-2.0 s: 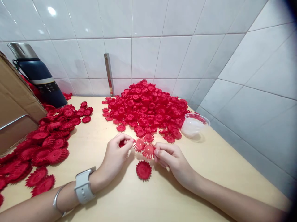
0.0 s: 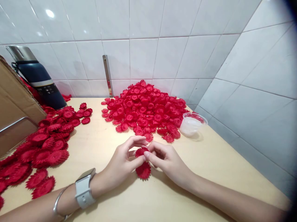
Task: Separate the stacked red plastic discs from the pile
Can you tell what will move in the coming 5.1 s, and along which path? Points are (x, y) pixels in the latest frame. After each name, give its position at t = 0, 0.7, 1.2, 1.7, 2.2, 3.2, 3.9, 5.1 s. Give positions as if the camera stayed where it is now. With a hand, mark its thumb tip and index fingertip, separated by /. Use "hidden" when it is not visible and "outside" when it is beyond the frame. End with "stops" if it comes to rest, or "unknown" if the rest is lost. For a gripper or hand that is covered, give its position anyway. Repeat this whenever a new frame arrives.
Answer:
stack of red plastic discs: (142, 154) (147, 152) (146, 151) (147, 152) (145, 153) (147, 150) (145, 156) (132, 139)
left hand: (147, 155)/(148, 142) (144, 154)/(143, 143) (146, 152)/(148, 152) (145, 149)/(148, 151) (142, 148)/(146, 145) (146, 151)/(149, 151) (147, 152)/(148, 158) (132, 136)/(133, 140)
right hand: (146, 152)/(151, 160) (145, 155)/(148, 163) (146, 150)/(157, 163) (146, 151)/(148, 158) (148, 155)/(156, 171) (147, 149)/(159, 167) (143, 158)/(145, 172) (156, 140)/(158, 152)

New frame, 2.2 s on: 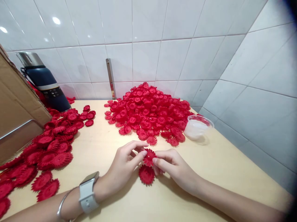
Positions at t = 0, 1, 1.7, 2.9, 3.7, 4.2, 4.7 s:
stack of red plastic discs: (149, 157) (152, 153) (149, 160) (136, 142) (149, 150) hidden hidden
left hand: (147, 152)/(150, 148) (150, 155)/(153, 155) (151, 156)/(153, 162) (136, 138)/(137, 143) (149, 149)/(147, 150) (141, 143)/(140, 140) (140, 142)/(140, 141)
right hand: (153, 159)/(161, 176) (151, 153)/(164, 172) (148, 163)/(150, 177) (160, 143)/(163, 156) (152, 149)/(159, 159) (158, 145)/(163, 135) (148, 168)/(143, 158)

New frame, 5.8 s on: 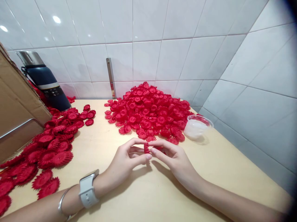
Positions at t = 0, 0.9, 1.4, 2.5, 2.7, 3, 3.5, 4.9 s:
stack of red plastic discs: (147, 149) (149, 151) (148, 151) (145, 151) (141, 152) (135, 143) (148, 147) (151, 150)
left hand: (153, 157)/(150, 146) (154, 160)/(153, 147) (153, 158)/(153, 147) (146, 153)/(151, 147) (142, 151)/(147, 146) (137, 143)/(141, 138) (152, 155)/(154, 141) (153, 157)/(158, 143)
right hand: (152, 149)/(149, 147) (152, 153)/(153, 157) (152, 153)/(152, 157) (155, 156)/(161, 159) (157, 163)/(163, 167) (159, 149)/(164, 154) (151, 154)/(151, 155) (150, 151)/(155, 155)

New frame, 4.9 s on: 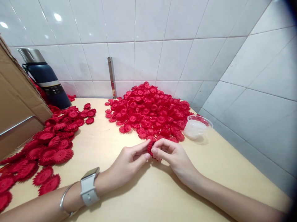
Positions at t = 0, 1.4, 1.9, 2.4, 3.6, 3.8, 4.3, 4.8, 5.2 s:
stack of red plastic discs: (151, 149) (150, 148) (150, 152) (146, 152) (139, 142) (142, 144) (148, 152) stops
left hand: (153, 156)/(158, 142) (151, 153)/(158, 146) (153, 158)/(156, 148) (143, 151)/(148, 146) (140, 143)/(143, 140) (145, 147)/(147, 141) (153, 160)/(157, 150) (154, 159)/(156, 149) (153, 161)/(157, 147)
right hand: (151, 149)/(155, 153) (151, 148)/(153, 155) (153, 158)/(156, 159) (155, 163)/(156, 164) (159, 144)/(161, 148) (157, 146)/(158, 150) (150, 155)/(152, 153) (150, 153)/(151, 155) (151, 149)/(152, 153)

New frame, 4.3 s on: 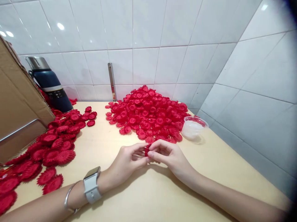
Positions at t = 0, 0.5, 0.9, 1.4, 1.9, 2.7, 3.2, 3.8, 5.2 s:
right hand: (148, 153)/(151, 152) (149, 152)/(149, 154) (150, 148)/(150, 152) (150, 149)/(151, 153) (149, 150)/(152, 154) (150, 150)/(151, 153) (149, 152)/(152, 153) (148, 151)/(152, 154) (149, 156)/(153, 159)

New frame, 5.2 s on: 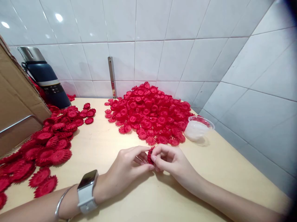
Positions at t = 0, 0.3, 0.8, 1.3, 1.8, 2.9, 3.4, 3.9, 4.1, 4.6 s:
stack of red plastic discs: (151, 157) (151, 159) (150, 159) (148, 162) (144, 158) (143, 153) (142, 148) (145, 151) (151, 151) (150, 150)
thin red plastic disc: hidden hidden hidden hidden (147, 171) (149, 165) hidden hidden hidden hidden
left hand: (154, 168)/(156, 158) (153, 162)/(157, 156) (148, 163)/(154, 157) (143, 161)/(148, 156) (140, 156)/(146, 152) (145, 156)/(150, 156) (143, 148)/(145, 149) (150, 156)/(151, 147) (154, 161)/(153, 144) (152, 158)/(152, 146)
right hand: (150, 159)/(155, 162) (154, 165)/(156, 164) (156, 167)/(157, 166) (158, 173)/(158, 172) (159, 183)/(160, 187) (155, 170)/(163, 182) (152, 158)/(162, 173) (151, 153)/(149, 160) (152, 146)/(153, 154) (151, 152)/(154, 158)

